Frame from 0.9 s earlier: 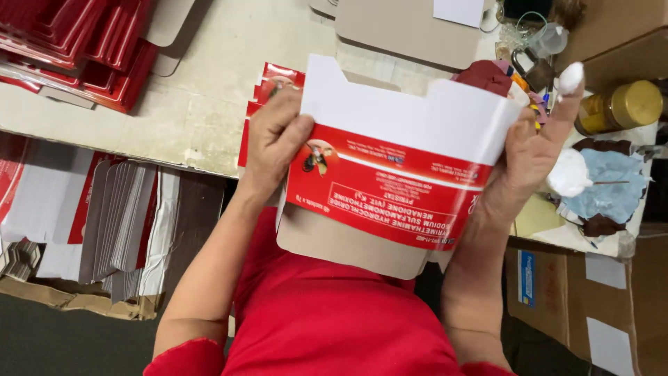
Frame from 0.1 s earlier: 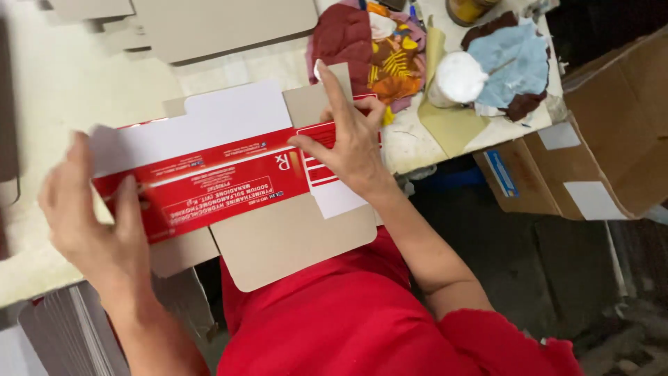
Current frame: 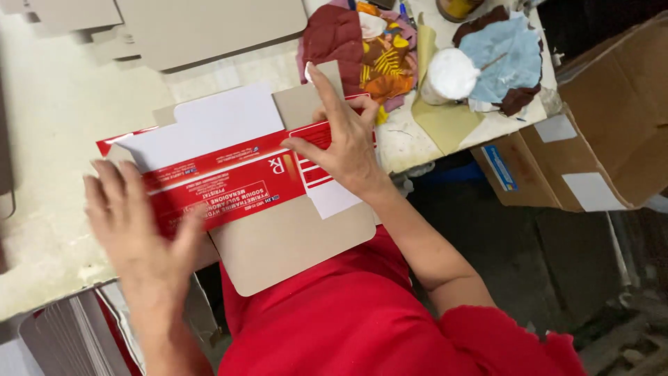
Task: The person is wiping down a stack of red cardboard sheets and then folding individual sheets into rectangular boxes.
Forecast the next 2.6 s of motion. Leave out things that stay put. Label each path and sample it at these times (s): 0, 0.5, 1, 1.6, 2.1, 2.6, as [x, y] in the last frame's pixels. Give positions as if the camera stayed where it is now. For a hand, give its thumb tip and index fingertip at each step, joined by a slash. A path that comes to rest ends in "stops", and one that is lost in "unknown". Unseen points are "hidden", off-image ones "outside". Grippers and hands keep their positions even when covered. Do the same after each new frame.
red and white printed cardboard carton: [244, 183] [248, 185] [246, 189] [233, 188] [233, 188] [209, 202]
left hand: [184, 201]/[122, 161] [234, 210]/[134, 176] [233, 209]/[142, 172] [224, 206]/[126, 179] [213, 204]/[139, 204] [151, 185]/[114, 131]
right hand: [282, 149]/[316, 74] [375, 101]/[371, 63] [401, 93]/[384, 76] [348, 102]/[327, 97] [156, 170]/[97, 166] [283, 125]/[315, 65]

